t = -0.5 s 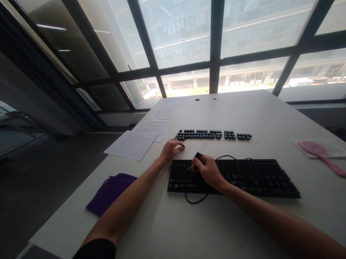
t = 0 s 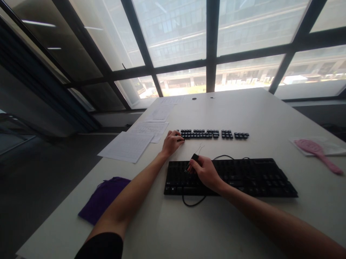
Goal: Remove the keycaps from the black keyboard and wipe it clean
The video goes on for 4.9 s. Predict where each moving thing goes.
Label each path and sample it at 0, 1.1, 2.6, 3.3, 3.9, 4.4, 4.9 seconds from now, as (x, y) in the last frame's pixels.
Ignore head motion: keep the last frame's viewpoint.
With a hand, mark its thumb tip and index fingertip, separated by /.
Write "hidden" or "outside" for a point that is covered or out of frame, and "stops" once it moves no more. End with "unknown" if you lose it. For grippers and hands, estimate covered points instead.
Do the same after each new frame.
wire keycap puller with black handle: (195, 158) (199, 153) (193, 167) (196, 162) (198, 159) (201, 158) (201, 157)
black keycap: hidden hidden hidden hidden (193, 171) (233, 247) (225, 218)
left hand: (183, 141)/(184, 140) (179, 145)/(180, 144) (194, 182)/(191, 178) (191, 176)/(192, 170) (192, 175)/(195, 172) (221, 245)/(229, 227) (227, 224)/(230, 216)
right hand: (190, 160)/(190, 168) (195, 156)/(195, 157) (192, 173)/(192, 178) (193, 165)/(192, 167) (194, 162)/(195, 167) (196, 159)/(196, 165) (196, 159)/(196, 164)

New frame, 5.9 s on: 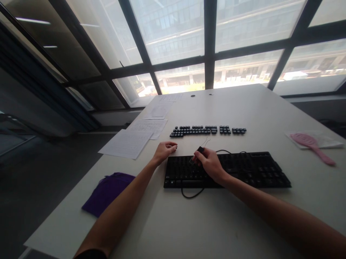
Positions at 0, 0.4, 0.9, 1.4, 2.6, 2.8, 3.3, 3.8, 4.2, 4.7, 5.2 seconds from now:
wire keycap puller with black handle: (201, 150) (200, 151) (199, 151) (199, 151) (192, 162) (192, 166) (198, 158) (198, 154) stops
black keycap: (174, 147) (175, 147) (181, 142) (183, 135) hidden hidden hidden hidden hidden hidden hidden
black keycap: hidden hidden hidden hidden hidden hidden (194, 168) (192, 163) (183, 148) (186, 139) (187, 137)
left hand: (178, 146)/(178, 145) (175, 145)/(176, 142) (181, 142)/(183, 141) (185, 136)/(186, 135) (190, 165)/(193, 167) (191, 171)/(193, 172) (195, 170)/(196, 167) (192, 168)/(196, 166) (187, 150)/(187, 146) (188, 140)/(188, 141) (188, 139)/(190, 136)
right hand: (195, 151)/(195, 157) (194, 152)/(195, 158) (194, 153)/(194, 158) (194, 153)/(194, 158) (191, 165)/(191, 170) (192, 170)/(191, 174) (195, 161)/(196, 166) (194, 158)/(196, 163) stops

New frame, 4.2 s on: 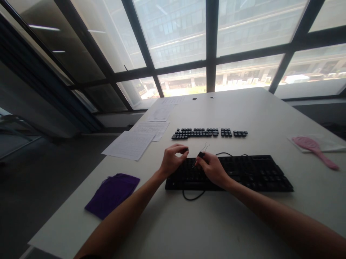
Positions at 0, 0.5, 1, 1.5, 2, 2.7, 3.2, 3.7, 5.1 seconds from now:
wire keycap puller with black handle: (201, 155) (200, 155) (200, 155) (200, 156) (203, 153) (200, 165) (205, 159) (206, 158) (205, 156)
black keycap: (185, 150) (187, 142) (189, 139) (187, 137) hidden hidden hidden hidden hidden
black keycap: hidden hidden hidden hidden hidden hidden hidden (200, 166) (196, 160)
left hand: (189, 152)/(189, 149) (190, 142)/(190, 144) (189, 141)/(191, 139) (189, 139)/(192, 135) (193, 153)/(198, 150) (199, 177)/(201, 173) (200, 172)/(201, 167) (198, 170)/(203, 169) (193, 157)/(196, 158)
right hand: (197, 158)/(197, 163) (197, 158)/(197, 164) (197, 159)/(197, 165) (197, 159)/(197, 165) (200, 157)/(201, 161) (200, 170)/(200, 175) (202, 163)/(203, 168) (202, 161)/(202, 165) (203, 159)/(200, 160)

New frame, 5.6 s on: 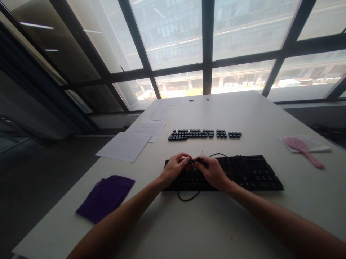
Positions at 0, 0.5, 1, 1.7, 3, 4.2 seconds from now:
black keycap: (191, 162) (193, 163) (195, 165) (193, 162) (189, 148) (188, 138)
left hand: (192, 158)/(193, 160) (194, 164)/(195, 158) (196, 166)/(196, 159) (194, 165)/(192, 159) (189, 150)/(190, 148) (190, 140)/(190, 139)

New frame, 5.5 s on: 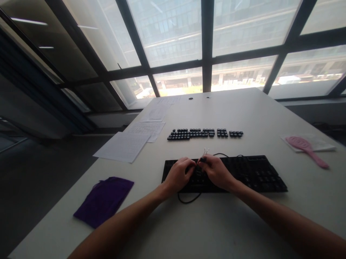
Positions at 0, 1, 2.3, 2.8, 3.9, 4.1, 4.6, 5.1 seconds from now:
wire keycap puller with black handle: (203, 159) (206, 159) (207, 156) (206, 157) (207, 162) (209, 160) (208, 165) (211, 159)
black keycap: hidden (201, 170) (191, 143) (190, 137) hidden hidden hidden hidden
left hand: (194, 168)/(197, 169) (201, 174)/(201, 168) (192, 145)/(192, 144) (192, 140)/(192, 139) (201, 170)/(204, 170) (201, 170)/(205, 170) (205, 179)/(206, 176) (206, 174)/(206, 168)
right hand: (200, 163)/(200, 168) (202, 163)/(203, 169) (203, 159)/(204, 168) (203, 159)/(204, 168) (204, 167)/(208, 173) (206, 165)/(207, 170) (206, 170)/(207, 175) (207, 162)/(207, 167)

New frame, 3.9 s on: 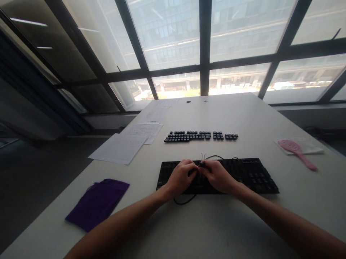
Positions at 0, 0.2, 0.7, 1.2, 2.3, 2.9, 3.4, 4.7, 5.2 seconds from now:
wire keycap puller with black handle: (202, 164) (204, 162) (204, 167) (207, 161) (208, 159) (207, 159) (210, 158) stops
black keycap: hidden hidden hidden (201, 170) (187, 147) (191, 141) (190, 138) hidden hidden
left hand: (196, 172)/(200, 172) (197, 172)/(200, 172) (201, 181)/(201, 178) (201, 176)/(201, 170) (187, 149)/(188, 147) (192, 143)/(192, 143) (191, 140)/(192, 139) (208, 178)/(207, 175) (203, 173)/(208, 168)
right hand: (200, 169)/(203, 175) (201, 167)/(202, 172) (201, 171)/(202, 177) (202, 164)/(202, 169) (204, 161)/(204, 169) (204, 161)/(204, 169) (205, 159)/(204, 166) (208, 165)/(209, 171) (208, 162)/(208, 167)

